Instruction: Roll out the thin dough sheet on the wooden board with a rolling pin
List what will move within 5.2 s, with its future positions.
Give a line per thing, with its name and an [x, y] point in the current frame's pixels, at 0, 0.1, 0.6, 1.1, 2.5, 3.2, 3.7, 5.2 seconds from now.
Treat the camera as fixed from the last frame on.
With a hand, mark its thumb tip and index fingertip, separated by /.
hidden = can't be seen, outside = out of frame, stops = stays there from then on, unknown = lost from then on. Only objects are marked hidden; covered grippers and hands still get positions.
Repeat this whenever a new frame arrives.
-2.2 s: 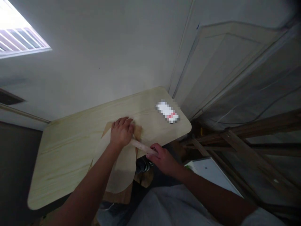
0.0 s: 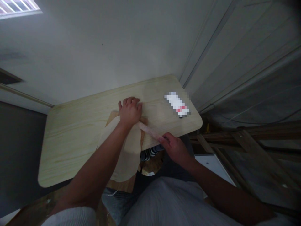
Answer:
wooden rolling pin: [148, 130] [147, 131] [142, 135] [149, 129] [142, 140] [149, 137] [150, 140] [156, 140]
thin dough sheet: [122, 149] [122, 149] [122, 149] [122, 149] [118, 147] [120, 143] [119, 139] [118, 144]
wooden cutting board: [122, 151] [122, 151] [122, 151] [122, 151] [116, 152] [118, 144] [117, 141] [117, 147]
left hand: [141, 104]/[140, 101] [139, 106]/[139, 103] [131, 114]/[131, 107] [139, 104]/[139, 101] [136, 158]/[125, 143] [109, 171]/[118, 152] [114, 161]/[116, 146] [145, 114]/[145, 111]
right hand: [159, 138]/[162, 142] [158, 141]/[161, 145] [153, 149]/[156, 145] [161, 142]/[164, 143] [155, 151]/[160, 152] [160, 148]/[164, 150] [163, 152]/[166, 151] [169, 145]/[172, 147]

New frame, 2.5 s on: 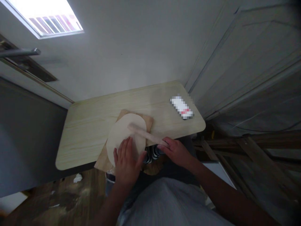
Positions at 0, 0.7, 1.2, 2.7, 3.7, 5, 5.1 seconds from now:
wooden rolling pin: [148, 136] [154, 134] [155, 137] [160, 137] [159, 134] [163, 129] [163, 130]
thin dough sheet: [127, 139] [127, 136] [127, 133] stops
wooden cutting board: [125, 143] [126, 138] [125, 134] [128, 133] stops
left hand: [141, 151]/[132, 136] [116, 161]/[125, 145] [121, 153]/[123, 140] [151, 113]/[151, 111] [153, 110]/[152, 110] [155, 111]/[153, 108] [154, 111]/[152, 111]
right hand: [159, 146]/[164, 149] [164, 145]/[167, 147] [167, 149]/[168, 149] [172, 142]/[174, 145] [172, 138]/[175, 141] [177, 133]/[178, 133] [177, 134]/[178, 134]

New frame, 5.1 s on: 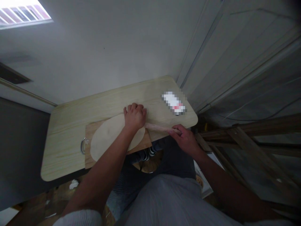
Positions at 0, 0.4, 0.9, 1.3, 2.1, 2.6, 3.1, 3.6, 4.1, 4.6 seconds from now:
wooden rolling pin: [156, 127] [155, 131] [150, 135] [152, 134] [154, 132] [153, 137] [155, 131] [156, 128] [147, 150] [150, 145]
left hand: [146, 109]/[144, 109] [148, 112]/[146, 114] [132, 114]/[133, 112] [144, 115]/[144, 110] [146, 113]/[146, 109] [144, 119]/[145, 113] [149, 110]/[149, 108] [149, 105]/[149, 102] [138, 127]/[138, 121] [146, 121]/[146, 113]
right hand: [170, 131]/[171, 131] [168, 138]/[169, 136] [166, 142]/[167, 142] [167, 140]/[167, 141] [167, 138]/[170, 141] [164, 145]/[168, 145] [169, 135]/[171, 138] [169, 135]/[172, 139] [158, 159]/[164, 164] [161, 155]/[164, 158]

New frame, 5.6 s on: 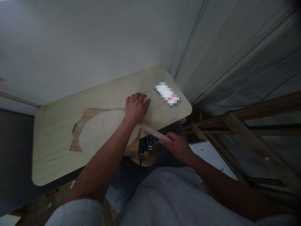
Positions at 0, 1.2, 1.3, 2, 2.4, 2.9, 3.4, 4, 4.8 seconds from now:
wooden rolling pin: [151, 131] [131, 137] [131, 137] [135, 129] [138, 125] [138, 123] [137, 122] [136, 132] [132, 143]
left hand: [149, 99]/[147, 98] [105, 124]/[109, 118] [104, 123]/[108, 117] [123, 111]/[122, 104] [127, 105]/[126, 101] [127, 100]/[126, 98] [127, 100]/[126, 98] [123, 115]/[122, 106] [117, 145]/[113, 134]
right hand: [160, 141]/[165, 143] [146, 146]/[151, 148] [146, 145]/[151, 147] [150, 131]/[154, 133] [151, 124]/[157, 127] [152, 123]/[157, 125] [151, 123]/[157, 127] [149, 138]/[156, 137] [150, 146]/[153, 142]

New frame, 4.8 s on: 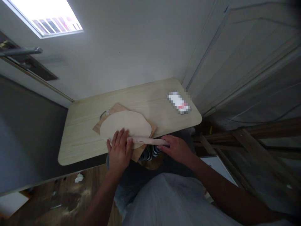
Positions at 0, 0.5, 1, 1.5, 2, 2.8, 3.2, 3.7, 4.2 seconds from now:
wooden rolling pin: [143, 141] [154, 126] [151, 127] [142, 138] [146, 134] [147, 131] [146, 131] [149, 124] [145, 124]
left hand: [130, 140]/[128, 130] [138, 155]/[131, 140] [119, 156]/[116, 142] [119, 132]/[120, 124] [138, 117]/[139, 111] [139, 113]/[139, 107] [138, 114]/[137, 108] [142, 104]/[140, 100] [132, 108]/[133, 107]
right hand: [159, 147]/[162, 144] [165, 135]/[171, 138] [163, 136]/[168, 139] [157, 148]/[161, 149] [158, 142]/[162, 142] [160, 136]/[166, 140] [159, 136]/[164, 136] [162, 124]/[167, 128] [158, 129]/[164, 132]

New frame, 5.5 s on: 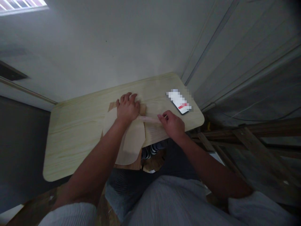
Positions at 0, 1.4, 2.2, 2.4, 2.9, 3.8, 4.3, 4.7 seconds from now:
wooden rolling pin: [146, 119] [148, 123] [147, 118] [149, 116] [148, 119] [142, 133] [148, 126] [150, 122]
left hand: [139, 102]/[138, 95] [137, 108]/[137, 101] [140, 101]/[139, 96] [141, 97]/[140, 93] [140, 99]/[139, 97] [131, 122]/[129, 110] [138, 109]/[138, 101] [141, 104]/[140, 99]
right hand: [159, 115]/[163, 118] [161, 127]/[161, 123] [163, 117]/[162, 118] [164, 114]/[162, 116] [161, 119]/[162, 122] [155, 142]/[156, 138] [161, 127]/[161, 128] [164, 119]/[165, 124]

